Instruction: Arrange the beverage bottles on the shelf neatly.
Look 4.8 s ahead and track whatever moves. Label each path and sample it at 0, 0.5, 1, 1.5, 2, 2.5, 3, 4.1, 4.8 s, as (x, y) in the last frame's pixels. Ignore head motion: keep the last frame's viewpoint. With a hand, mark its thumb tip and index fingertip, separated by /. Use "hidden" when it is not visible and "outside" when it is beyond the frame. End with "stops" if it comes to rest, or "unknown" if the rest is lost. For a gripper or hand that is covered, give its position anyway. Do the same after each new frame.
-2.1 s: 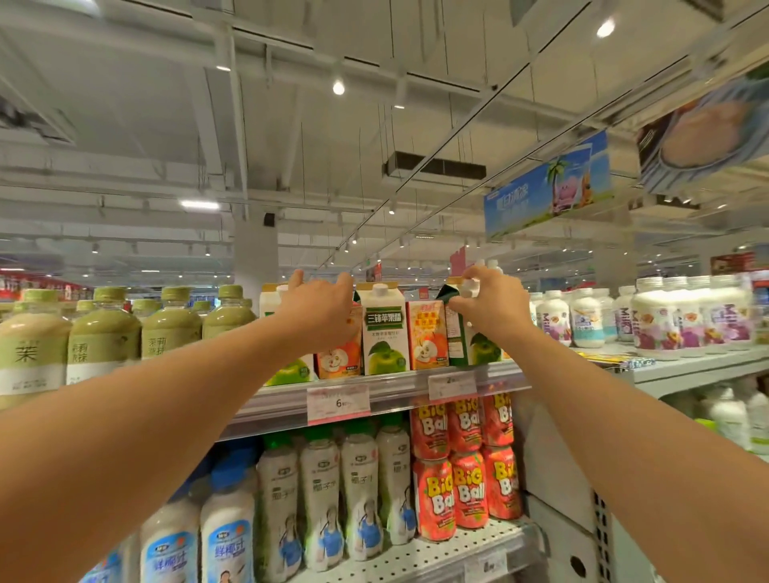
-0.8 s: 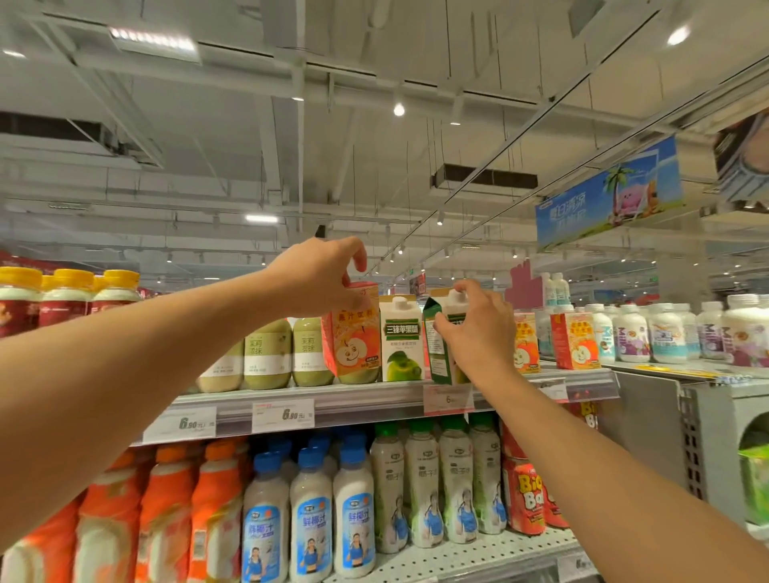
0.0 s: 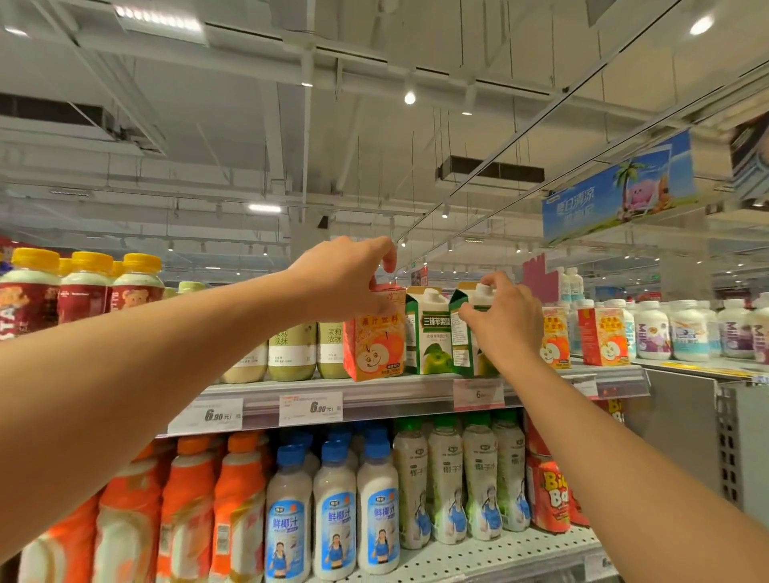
orange apple juice box: (375, 334) (424, 336) (457, 343) (507, 338) (480, 337) (556, 336) (624, 346) (659, 350) (634, 340)
green and white apple vinegar carton: (476, 332) (473, 334) (492, 341) stops
left hand: (394, 303)/(392, 264) (436, 306)/(429, 293) (462, 310)/(453, 301) (442, 287)/(425, 285) (432, 310)/(421, 294) (441, 300)/(439, 279) (492, 318)/(471, 306) (513, 317)/(494, 297) (565, 322)/(545, 311)
right hand: (462, 304)/(481, 283) (459, 305)/(480, 285) (481, 326)/(489, 300) (487, 343)/(491, 323) (457, 339)/(467, 323) (540, 337)/(537, 322) (607, 350)/(603, 336) (642, 352)/(644, 335) (618, 337)/(628, 331)

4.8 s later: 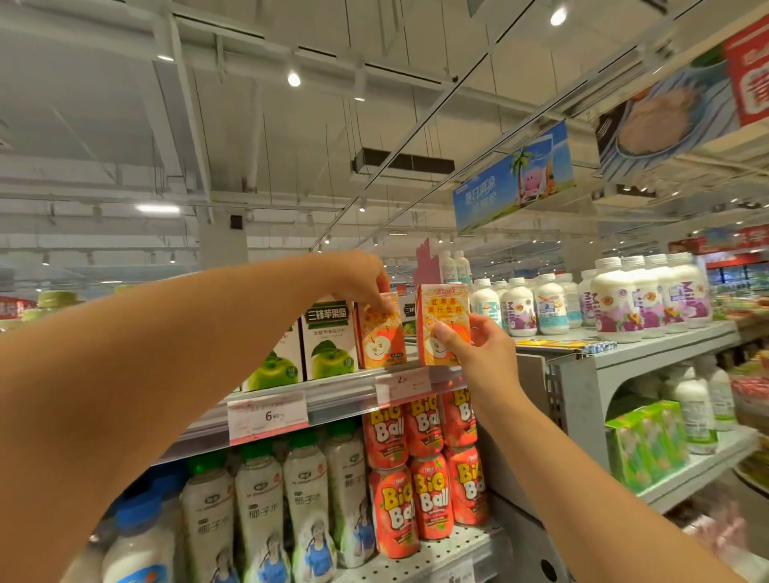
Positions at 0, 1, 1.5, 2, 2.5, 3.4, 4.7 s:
orange apple juice box: (445, 325) (418, 327) (419, 326) (420, 325) (418, 326) (385, 342) hidden
left hand: (395, 309)/(382, 299) (421, 294)/(401, 302) (416, 306)/(403, 295) (414, 304)/(399, 295) (405, 304)/(397, 302) (6, 539)/(24, 475) unknown
right hand: (435, 322)/(456, 313) (429, 327)/(438, 319) (452, 317)/(460, 317) (460, 319)/(463, 310) (448, 331)/(454, 323) (221, 500)/(218, 424) outside

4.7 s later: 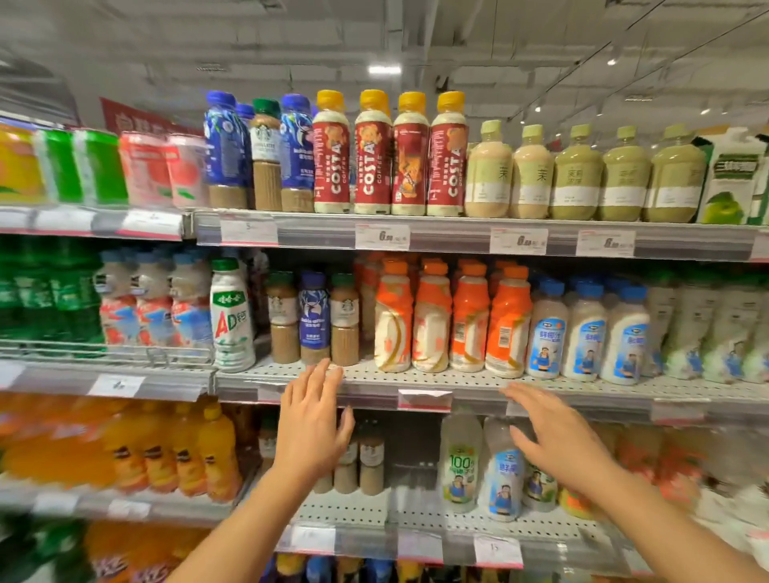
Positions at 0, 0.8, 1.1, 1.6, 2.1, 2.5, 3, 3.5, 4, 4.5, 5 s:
blue Luckin coffee bottle: (314, 319) (313, 322) (320, 326) (360, 339) (360, 227) (391, 198) (322, 135) (264, 158) stops
Starbucks latte bottle with green cap: (266, 155) (266, 155) (266, 155) (266, 155) (264, 159) (268, 168) (242, 113) (156, 175) (207, 268) (266, 319) (302, 334)
left hand: (348, 409)/(337, 371) (322, 300)/(309, 277) (331, 310)/(325, 282) (355, 292)/(345, 272) (258, 109)/(266, 95) (268, 110)/(275, 106) (234, 41)/(237, 28) (155, 80)/(157, 78) (211, 189)/(211, 184) (275, 251)/(274, 243) (272, 334)/(276, 337)
right hand: (508, 424)/(502, 380) (449, 435)/(461, 377) (444, 429)/(460, 374) (338, 337)/(358, 282) (336, 197)/(351, 144) (366, 85)/(395, 125) (294, 31)/(328, 66) (224, 89)/(254, 92) (239, 95)/(260, 91) (240, 325)/(259, 297) (282, 340)/(297, 317)

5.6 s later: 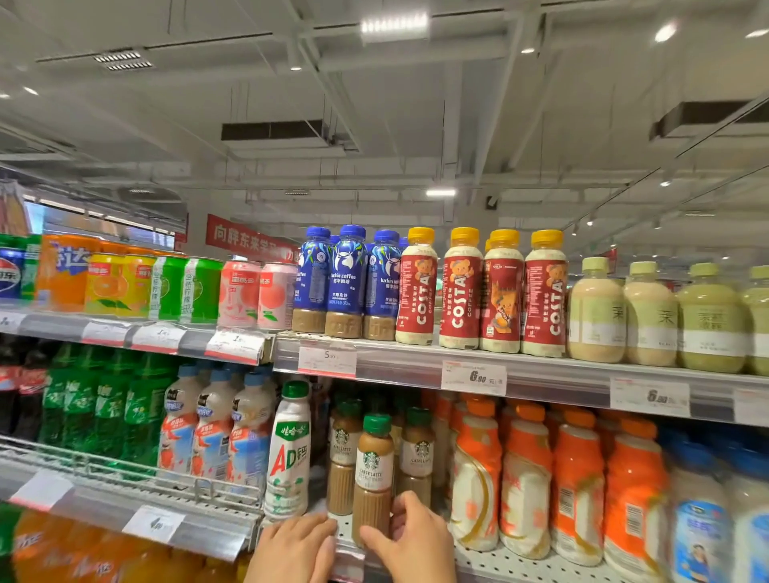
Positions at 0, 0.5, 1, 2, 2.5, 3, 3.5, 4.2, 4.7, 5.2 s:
Starbucks latte bottle with green cap: (374, 478) (379, 463) (377, 464) (377, 464) (377, 464) (377, 464) hidden hidden hidden hidden
left hand: (340, 561)/(352, 573) (340, 533)/(342, 526) (376, 498)/(324, 452) outside/(365, 565) outside outside outside outside outside outside
right hand: (357, 533)/(392, 520) (370, 503)/(392, 516) (409, 494)/(446, 471) outside outside outside outside outside outside outside

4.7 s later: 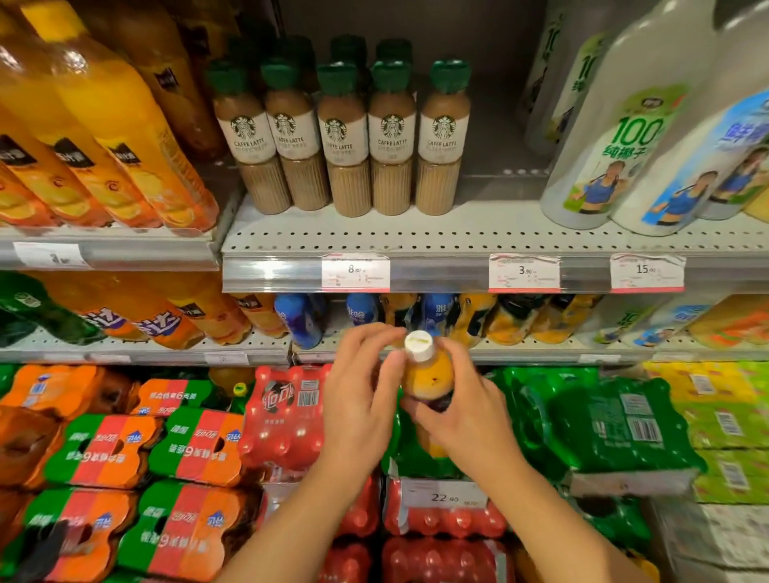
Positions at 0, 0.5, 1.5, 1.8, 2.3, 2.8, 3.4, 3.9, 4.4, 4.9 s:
yellow drink bottle with white cap: (428, 391) (499, 435) (523, 403) (462, 350) (432, 322) (425, 321) (441, 322) (479, 312) hidden hidden
blue drink bottle with yellow cap: (435, 313) (435, 313) (426, 336) (326, 342) (308, 316) (317, 314) (328, 313) (337, 321) stops
left hand: (399, 346)/(403, 330) (400, 287)/(392, 290) (432, 342)/(425, 324) (311, 344)/(303, 330) (309, 296)/(300, 300) (328, 289)/(313, 300) (334, 316)/(311, 306) (569, 337)/(568, 289) (611, 295)/(591, 251) (620, 299)/(589, 249)
right hand: (398, 403)/(428, 345) (471, 424)/(502, 380) (512, 407)/(555, 384) (456, 376)/(484, 331) (428, 334)/(452, 309) (422, 315)/(446, 296) (449, 324)/(466, 294) (703, 382)/(690, 373) (716, 302)/(712, 303) (704, 300)/(712, 301)

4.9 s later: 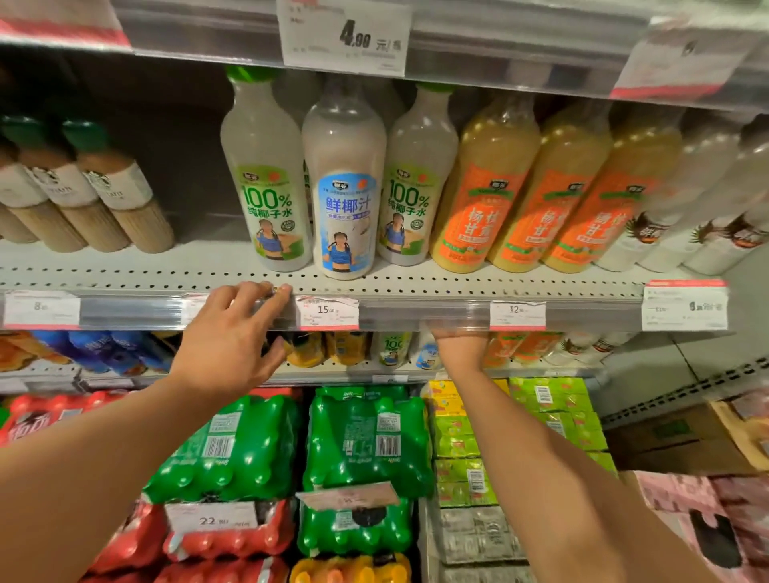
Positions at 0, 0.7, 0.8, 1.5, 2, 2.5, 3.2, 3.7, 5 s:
large coconut milk bottle with blue cap: (427, 351) (467, 374) (472, 389) (547, 395) (542, 343) (548, 320) (549, 342) (545, 351) (432, 348)
large coconut milk bottle with blue cap: (345, 183) (345, 183) (345, 183) (350, 207) (350, 207) (334, 211) (351, 214) (319, 247) (181, 419)
left hand: (283, 338)/(280, 290) (287, 328)/(281, 297) (288, 329)/(282, 298) (358, 151)/(320, 163) (370, 129)/(336, 129) (341, 162)/(329, 120) (375, 147)/(358, 100) (311, 181)/(294, 142) (158, 382)/(128, 355)
right hand: (436, 330)/(439, 332) (474, 366)/(490, 355) (482, 375)/(507, 399) (574, 394)/(604, 356) (589, 326)/(609, 278) (616, 285)/(641, 247) (599, 313)/(633, 284) (597, 320)/(617, 299) (449, 332)/(447, 344)

